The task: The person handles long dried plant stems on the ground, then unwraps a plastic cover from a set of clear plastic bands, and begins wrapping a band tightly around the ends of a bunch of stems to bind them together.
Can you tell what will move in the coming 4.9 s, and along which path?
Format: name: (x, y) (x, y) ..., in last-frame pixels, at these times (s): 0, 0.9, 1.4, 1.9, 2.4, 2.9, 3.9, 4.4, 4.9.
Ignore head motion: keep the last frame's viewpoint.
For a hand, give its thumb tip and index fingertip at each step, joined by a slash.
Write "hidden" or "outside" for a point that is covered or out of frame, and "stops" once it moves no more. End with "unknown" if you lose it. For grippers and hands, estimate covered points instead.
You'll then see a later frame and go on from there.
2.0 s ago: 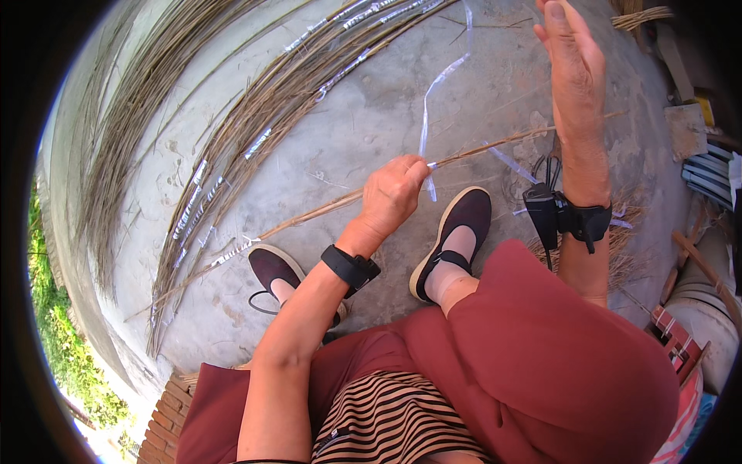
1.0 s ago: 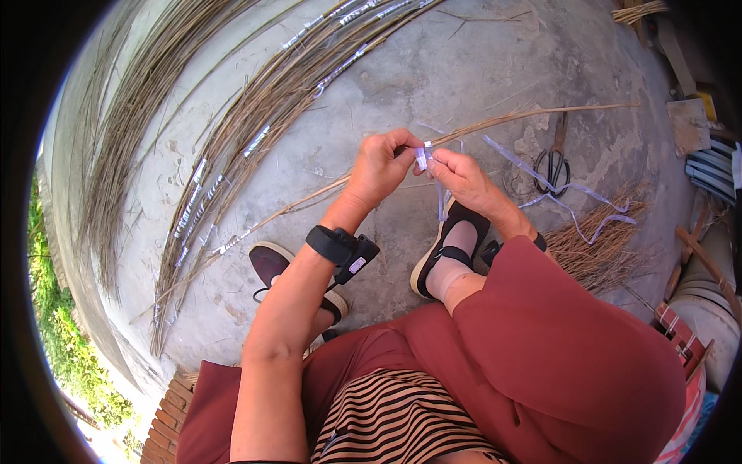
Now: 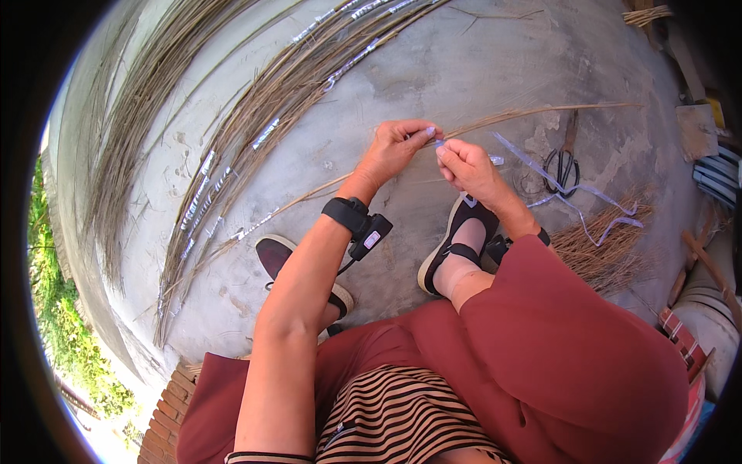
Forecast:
thin bundle of dried stems: (445, 135) (430, 142) (450, 137) (447, 143) (434, 147) (439, 150) (440, 143) (431, 139) (421, 144)
pale purple plastic band: (443, 148) (445, 136) (451, 115) (377, 62) (378, 87) (383, 90) (393, 95) (373, 98) (383, 91)
left hand: (428, 133)/(434, 132) (430, 125)/(436, 115) (443, 139)/(442, 139) (431, 135)/(430, 128) (431, 134)/(436, 134) (436, 143)/(440, 138) (433, 138)/(434, 134) (424, 124)/(421, 125) (423, 113)/(427, 120)
right hand: (436, 151)/(442, 168) (450, 125)/(449, 144) (452, 100)/(452, 121) (520, 67)/(508, 54) (444, 138)/(451, 138) (453, 136)/(452, 131) (450, 137)/(443, 130) (455, 148)/(459, 153) (443, 145)/(443, 141)

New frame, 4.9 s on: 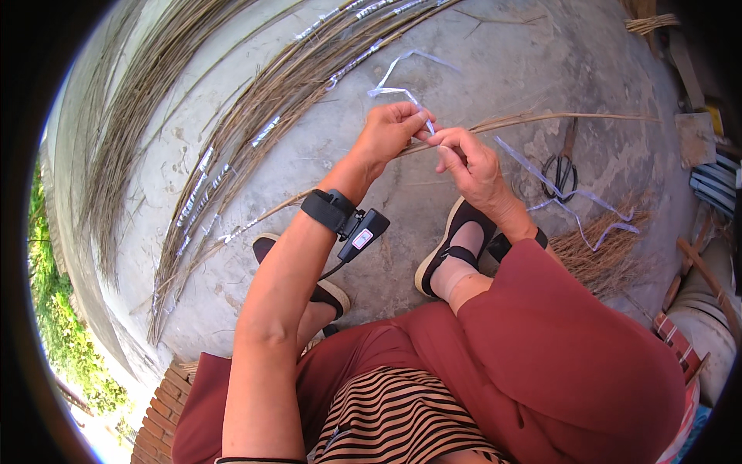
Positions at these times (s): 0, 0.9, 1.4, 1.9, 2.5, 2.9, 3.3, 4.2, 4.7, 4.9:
thin bundle of dried stems: (424, 145) (422, 139) (432, 141) (432, 142) (432, 140) (432, 139) (426, 136) (432, 135) (433, 129) (434, 125)
pale purple plastic band: (388, 90) (393, 81) (405, 92) (408, 94) (410, 91) (410, 95) (416, 109) (420, 109) (426, 106) (437, 108)
left hand: (427, 114)/(431, 122) (430, 121)/(431, 130) (434, 140)/(434, 136) (430, 141)/(429, 129) (425, 135)/(424, 129) (425, 144)/(427, 138) (405, 127)/(401, 128) (424, 136)/(421, 132) (420, 127)/(418, 124) (430, 134)/(426, 125)
right hand: (446, 148)/(446, 143) (441, 140)/(441, 140) (442, 132)/(447, 129) (438, 132)/(441, 129) (441, 136)/(437, 134) (439, 133)/(435, 134) (450, 137)/(454, 136) (454, 136)/(456, 134) (456, 139)/(461, 140) (460, 148)/(464, 148)

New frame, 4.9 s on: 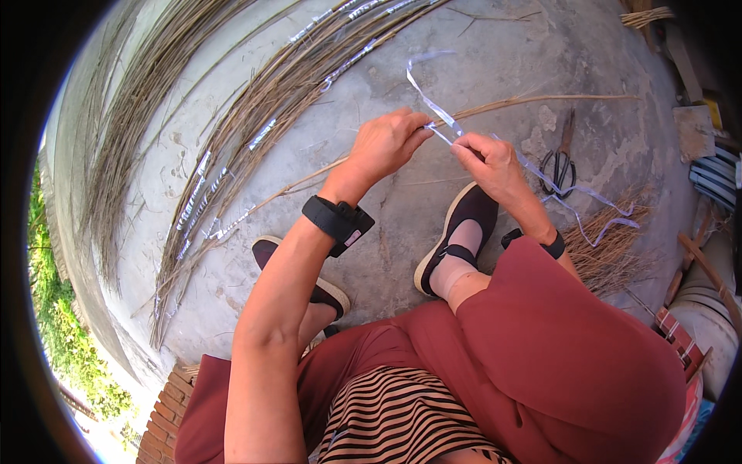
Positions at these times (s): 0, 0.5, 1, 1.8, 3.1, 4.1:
thin bundle of dried stems: (431, 124) (451, 140) (457, 155) (443, 133) (445, 160) (429, 147)
pale purple plastic band: (434, 107) (476, 117) (484, 117) (451, 100) (466, 111) (370, 146)
left hand: (427, 132)/(423, 124) (447, 143)/(439, 147) (456, 155)/(463, 159) (438, 138)/(444, 132) (444, 160)/(449, 174) (423, 152)/(430, 145)
right hand: (458, 146)/(461, 146) (461, 126)/(457, 132) (464, 116)/(464, 107) (453, 134)/(454, 121) (443, 112)/(437, 119) (428, 153)/(426, 146)

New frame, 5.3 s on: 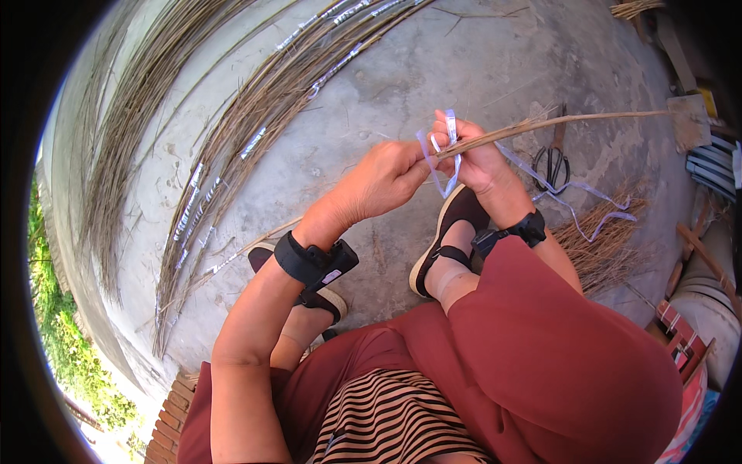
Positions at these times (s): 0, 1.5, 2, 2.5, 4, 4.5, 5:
thin bundle of dried stems: (435, 158) (449, 158) (442, 142) (429, 121) (461, 171) (444, 128) (443, 126)
pale purple plastic band: (451, 128) (441, 109) (473, 112) (481, 145) (457, 109) (446, 73) (506, 97)
left hand: (434, 163)/(436, 166) (440, 163)/(445, 156) (440, 153)/(444, 142) (428, 131)/(427, 127) (461, 166)/(466, 177) (444, 131)/(446, 131) (440, 133)/(444, 127)
right hand: (443, 112)/(448, 129) (447, 124)/(462, 130) (481, 121)/(474, 140) (490, 157)/(485, 175) (464, 95)/(459, 107) (487, 153)/(479, 156) (472, 114)/(459, 116)

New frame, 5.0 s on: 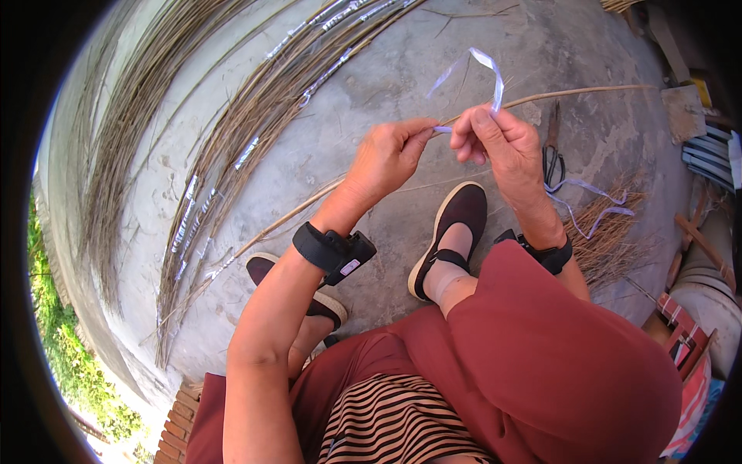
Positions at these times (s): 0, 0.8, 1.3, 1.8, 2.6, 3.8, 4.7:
thin bundle of dried stems: (435, 130) (458, 164) (460, 166) (452, 132) (456, 150) (439, 133) (463, 157)
pale purple plastic band: (496, 99) (451, 72) (433, 100) (481, 85) (432, 83) (486, 82) (457, 112)
left hand: (432, 137)/(436, 130) (457, 170)/(455, 177) (462, 166)/(472, 160) (442, 144)/(449, 131) (450, 154)/(452, 162) (443, 145)/(450, 137) (461, 159)/(470, 166)
right hand: (462, 117)/(450, 120) (453, 71)/(476, 95) (449, 74)/(443, 84) (472, 109)/(467, 108) (441, 76)/(462, 98) (448, 131)/(445, 117) (452, 75)/(465, 99)

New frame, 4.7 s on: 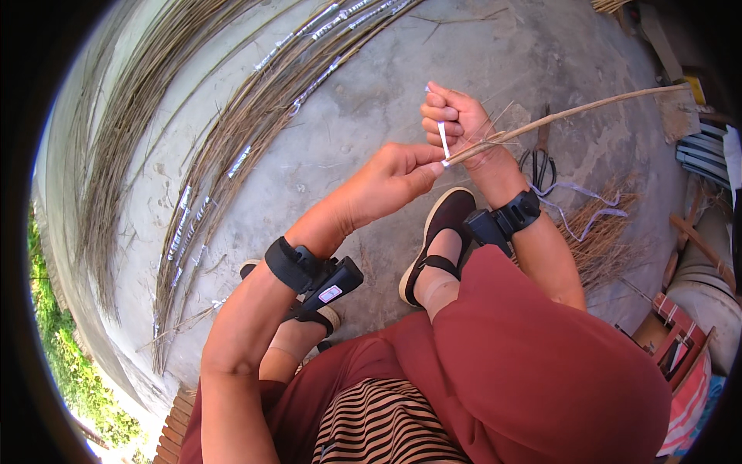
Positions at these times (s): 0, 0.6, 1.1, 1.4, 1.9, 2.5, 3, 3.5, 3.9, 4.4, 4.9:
thin bundle of dried stems: (445, 164) (427, 140) (431, 130) (438, 151) (436, 137) (434, 123) (437, 152) (435, 136) (430, 135) (423, 148) (431, 117)
pale purple plastic band: (439, 118) (470, 102) (465, 151) (439, 100) (440, 85) (485, 130) (440, 114) (444, 86) (467, 135) (472, 114) (446, 153)
left hand: (443, 166)/(453, 172) (426, 142)/(434, 132) (424, 131)/(429, 128) (432, 157)/(436, 166) (435, 148)/(447, 139) (422, 136)/(426, 128) (436, 156)/(450, 156) (436, 150)/(453, 133) (420, 142)/(431, 129) (429, 155)/(437, 154) (430, 122)/(424, 116)
right hand: (434, 82)/(448, 106) (456, 131)/(457, 108) (485, 119)/(491, 155) (432, 85)/(454, 109) (450, 111)/(434, 124) (445, 129)/(440, 126) (448, 82)/(465, 108) (453, 115)/(439, 130) (438, 133)/(438, 124) (443, 129)/(434, 147) (485, 151)/(480, 189)

